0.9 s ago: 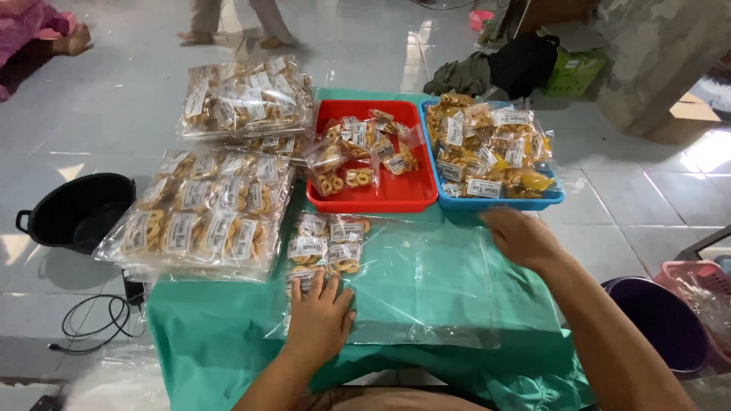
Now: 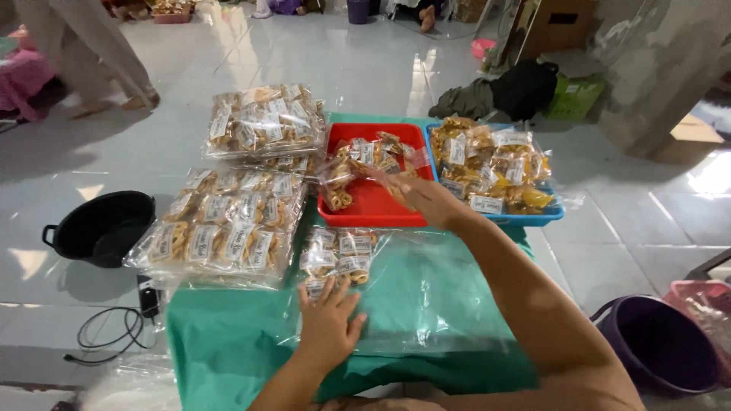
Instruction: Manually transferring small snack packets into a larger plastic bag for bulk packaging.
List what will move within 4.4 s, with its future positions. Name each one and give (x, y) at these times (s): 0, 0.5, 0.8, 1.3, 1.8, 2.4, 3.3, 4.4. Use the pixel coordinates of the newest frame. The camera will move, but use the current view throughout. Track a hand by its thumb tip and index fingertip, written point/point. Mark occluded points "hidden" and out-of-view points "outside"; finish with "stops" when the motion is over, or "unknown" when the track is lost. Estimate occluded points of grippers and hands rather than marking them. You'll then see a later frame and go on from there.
small packet of ring snacks: (394, 186) (404, 326) (403, 327) (393, 326) (417, 333) (509, 277) (396, 291) (352, 298)
left hand: (364, 315)/(360, 292) (388, 307)/(390, 293) (390, 309)/(391, 300) (380, 301)/(382, 290) (408, 331)/(410, 325) (416, 341)/(415, 320) (429, 359)/(428, 330) (355, 321)/(340, 297)
right hand: (403, 188)/(388, 178) (462, 308)/(430, 276) (436, 312)/(426, 299) (411, 364)/(403, 340) (430, 325)/(423, 300) (522, 272)/(528, 256) (413, 282)/(399, 268) (388, 318)/(366, 310)

